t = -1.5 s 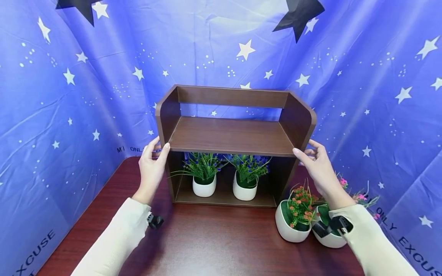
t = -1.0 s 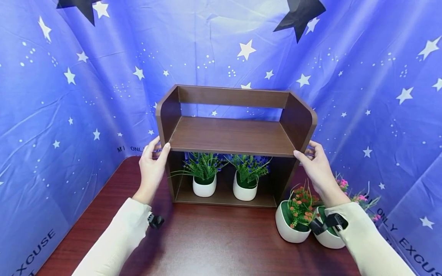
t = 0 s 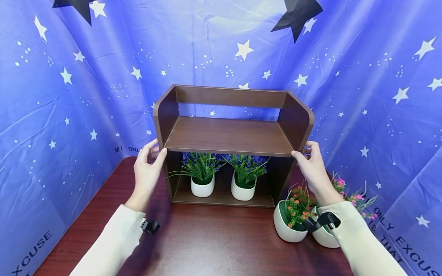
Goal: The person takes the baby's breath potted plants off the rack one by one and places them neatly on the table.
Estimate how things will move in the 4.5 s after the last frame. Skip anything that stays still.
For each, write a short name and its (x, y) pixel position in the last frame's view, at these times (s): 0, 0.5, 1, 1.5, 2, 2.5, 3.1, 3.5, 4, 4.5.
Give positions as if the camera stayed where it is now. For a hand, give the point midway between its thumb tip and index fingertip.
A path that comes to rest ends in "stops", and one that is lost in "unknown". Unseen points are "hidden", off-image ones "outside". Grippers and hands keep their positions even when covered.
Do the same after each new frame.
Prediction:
left hand: (163, 145) (168, 157) (191, 169) (216, 186) (234, 189) (238, 185) (243, 181) stops

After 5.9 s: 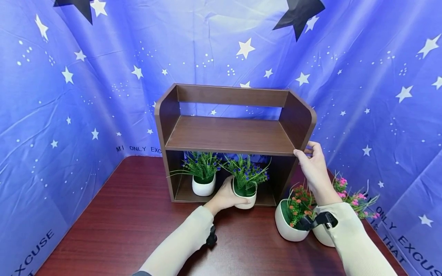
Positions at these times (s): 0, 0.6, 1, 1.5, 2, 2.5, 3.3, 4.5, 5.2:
blue-flowered plant in white pot: (245, 186) (249, 199) (249, 206) stops
left hand: (248, 189) (248, 202) (248, 211) (248, 214) (247, 214) (245, 213) (221, 199) (203, 181) (207, 178)

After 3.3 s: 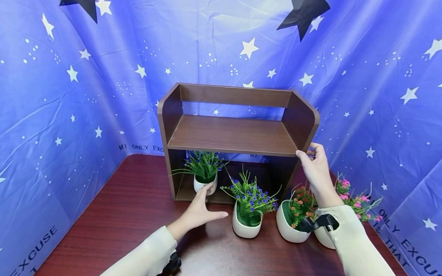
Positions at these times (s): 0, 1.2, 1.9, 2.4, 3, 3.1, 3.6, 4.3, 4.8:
blue-flowered plant in white pot: (205, 176) (205, 176) (205, 176) (205, 176) (207, 178) (207, 179) (204, 183) (198, 194) (192, 201)
left hand: (222, 198) (204, 180) (208, 177) (208, 179) (212, 178) (212, 178) (212, 186) (205, 198) (198, 205)

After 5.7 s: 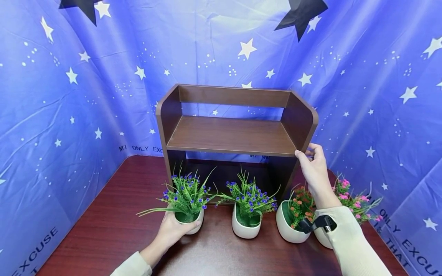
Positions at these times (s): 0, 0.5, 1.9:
left hand: (195, 214) (195, 213) (180, 180)

